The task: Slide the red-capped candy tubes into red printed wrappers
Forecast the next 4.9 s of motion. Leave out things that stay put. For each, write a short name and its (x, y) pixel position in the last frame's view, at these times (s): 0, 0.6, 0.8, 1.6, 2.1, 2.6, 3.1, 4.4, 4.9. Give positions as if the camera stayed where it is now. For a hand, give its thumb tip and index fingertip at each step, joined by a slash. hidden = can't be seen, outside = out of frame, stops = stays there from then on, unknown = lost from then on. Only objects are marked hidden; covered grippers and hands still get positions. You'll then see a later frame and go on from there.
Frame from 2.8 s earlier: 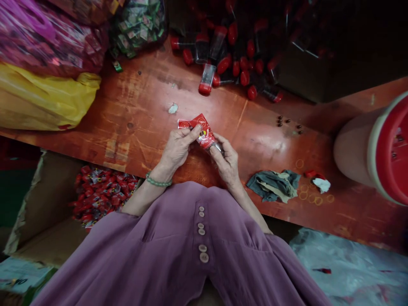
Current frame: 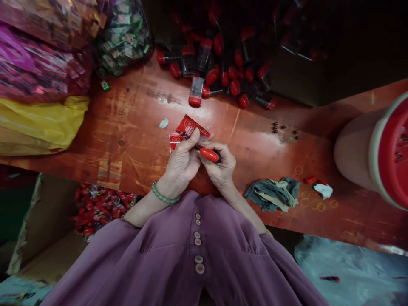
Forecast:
red-capped candy tube: (211, 155) (223, 146) (219, 148) (226, 147) (221, 147) (241, 144) (240, 147) (222, 166) (221, 164)
red printed wrapper: (193, 130) (203, 133) (203, 132) (201, 129) (200, 128) (212, 134) (214, 151) (207, 163) (201, 161)
left hand: (200, 126)/(205, 129) (206, 130)/(206, 136) (206, 128)/(205, 136) (199, 121)/(207, 127) (203, 122)/(206, 131) (221, 138)/(217, 147) (209, 157)/(219, 150) (214, 165)/(210, 165) (211, 164)/(211, 162)
right hand: (199, 153)/(204, 149) (207, 145)/(216, 142) (206, 146)/(214, 144) (226, 146)/(223, 140) (221, 144)/(220, 138) (220, 143)/(227, 142) (222, 146)/(228, 148) (218, 172)/(213, 162) (217, 165)/(214, 164)

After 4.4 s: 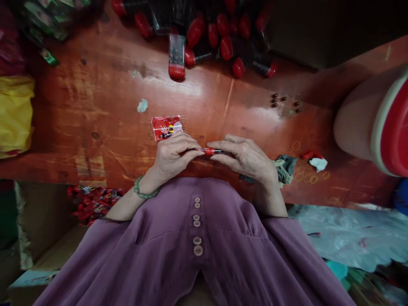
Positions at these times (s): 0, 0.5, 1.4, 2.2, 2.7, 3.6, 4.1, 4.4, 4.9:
red-capped candy tube: (215, 152) (214, 150) (217, 151) (213, 146) (216, 144) (207, 133) (189, 151) (101, 198) hidden
red printed wrapper: (198, 150) (191, 149) (197, 144) (188, 131) (194, 128) (197, 122) (184, 145) (101, 201) hidden
left hand: (206, 152)/(202, 152) (202, 152)/(203, 148) (208, 152)/(205, 150) (205, 141)/(200, 139) (211, 138)/(210, 134) (208, 130)/(209, 127) (191, 156)/(200, 150) (114, 207)/(114, 196) (169, 146)/(171, 129)
right hand: (211, 159)/(205, 147) (209, 152)/(207, 150) (212, 151)/(208, 146) (207, 151)/(207, 140) (209, 148)/(211, 141) (208, 143)/(209, 133) (190, 164)/(196, 164) (176, 160)/(173, 149) (180, 138)/(172, 136)

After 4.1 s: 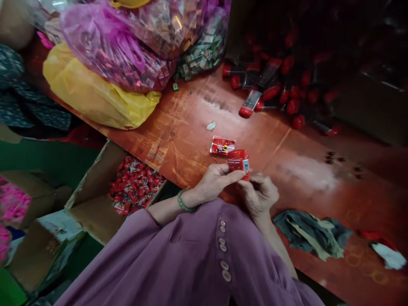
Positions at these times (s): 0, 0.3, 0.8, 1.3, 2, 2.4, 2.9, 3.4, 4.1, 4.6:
red-capped candy tube: (241, 168) (159, 176) hidden hidden hidden hidden hidden hidden hidden hidden
red printed wrapper: (238, 162) (158, 179) hidden hidden hidden hidden hidden hidden hidden hidden
red-capped candy tube: (250, 104) (250, 104) (250, 104) (249, 105) (253, 137) (259, 156) (257, 182) (251, 175) (246, 170) (241, 162)
red printed wrapper: hidden hidden (226, 146) (226, 143) (226, 141) (228, 142) (238, 163) (239, 169) (238, 164) (225, 144)
left hand: (245, 172)/(249, 172) (164, 187)/(166, 179) (222, 159)/(229, 147) (226, 154)/(229, 153) (227, 150)/(229, 151) (229, 148)/(229, 150) (232, 163)/(238, 165) (234, 171)/(242, 170) (235, 174)/(242, 154) (236, 152)/(234, 152)
right hand: (237, 179)/(242, 182) (224, 172)/(224, 163) (229, 157)/(222, 153) (255, 111)/(244, 106) (257, 135)/(255, 120) (269, 150)/(263, 141) (259, 171)/(248, 159) (250, 163)/(241, 164) (251, 157)/(243, 159) (232, 164)/(236, 149)

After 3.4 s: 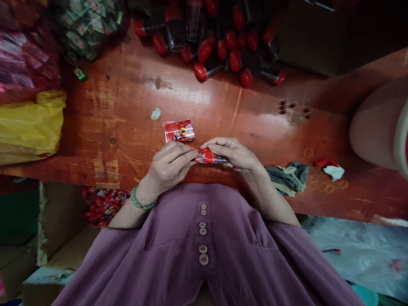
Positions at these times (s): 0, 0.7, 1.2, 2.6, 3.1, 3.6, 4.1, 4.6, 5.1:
red-capped candy tube: (214, 156) (207, 155) (198, 148) (192, 145) (199, 141) (193, 138) (198, 140) (192, 143) (173, 158)
red printed wrapper: (198, 156) (196, 151) (171, 136) (164, 132) (167, 123) (169, 121) (170, 122) (170, 127) (167, 153)
left hand: (195, 160)/(202, 156) (198, 162)/(195, 140) (184, 142)/(186, 140) (181, 136)/(184, 132) (181, 132)/(187, 129) (184, 125)/(189, 125) (182, 129)/(184, 126) (182, 135)/(183, 132) (178, 162)/(181, 158)
right hand: (208, 145)/(201, 149) (205, 140)/(200, 144) (189, 155)/(187, 136) (186, 153)/(185, 135) (190, 149)/(193, 134) (190, 149)/(192, 135) (188, 147)/(193, 136) (188, 152)/(189, 131) (178, 171)/(187, 175)

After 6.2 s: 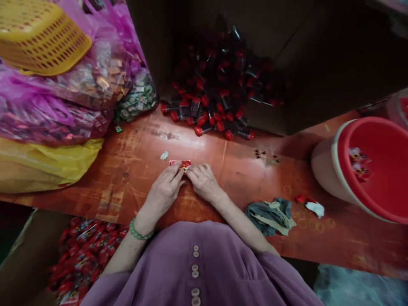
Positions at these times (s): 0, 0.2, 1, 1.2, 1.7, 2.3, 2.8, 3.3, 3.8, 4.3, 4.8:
red-capped candy tube: (203, 129) (203, 129) (200, 146) (205, 164) (204, 187) (205, 186) (203, 187) (194, 181) (191, 181) (195, 180) (196, 179)
red printed wrapper: (182, 166) (183, 166) (181, 163) (181, 166) (185, 179) (188, 182) (192, 186) (176, 174) (173, 171) (175, 168) (178, 171)
left hand: (183, 181)/(188, 170) (180, 177)/(189, 172) (182, 168)/(182, 172) (183, 170)/(184, 171) (187, 184)/(191, 184) (189, 191)/(197, 189) (194, 195)/(195, 181) (184, 178)/(184, 180) (183, 175)/(183, 174) (187, 172)/(186, 173) (186, 176)/(186, 175)
right hand: (189, 176)/(185, 174) (190, 171)/(187, 171) (203, 145)/(197, 138) (205, 156)/(201, 153) (201, 180)/(194, 176) (200, 180)/(193, 180) (198, 179)/(191, 179) (189, 185)/(185, 174) (192, 187)/(187, 174) (191, 184)/(187, 171) (190, 185)/(189, 170)

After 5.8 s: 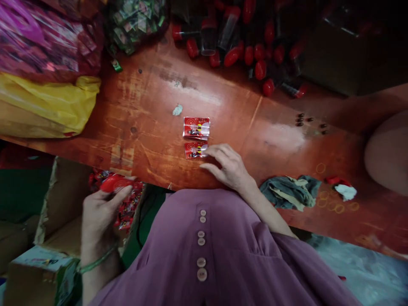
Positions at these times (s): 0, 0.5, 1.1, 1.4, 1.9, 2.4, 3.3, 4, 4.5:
red-capped candy tube: (293, 88) (293, 88) (293, 88) (291, 88) (245, 127) (236, 145) (217, 162) (216, 167) (225, 155)
red printed wrapper: (196, 150) (195, 148) (197, 145) (197, 144) (196, 145) (198, 147) (199, 162) (200, 166) (203, 146)
left hand: (131, 188)/(128, 184) (185, 168)/(184, 154) (196, 152)/(195, 153) (198, 151)/(197, 151) (195, 150)/(197, 151) (193, 151)/(193, 154) (205, 162)/(201, 164) (211, 173)/(212, 169) (209, 158)/(208, 162)
right hand: (199, 169)/(199, 156) (203, 155)/(199, 154) (263, 92)/(261, 92) (285, 87)/(291, 81) (241, 129)/(243, 118) (232, 149)/(234, 138) (219, 167)/(215, 165) (213, 173)/(205, 163) (218, 157)/(215, 147)

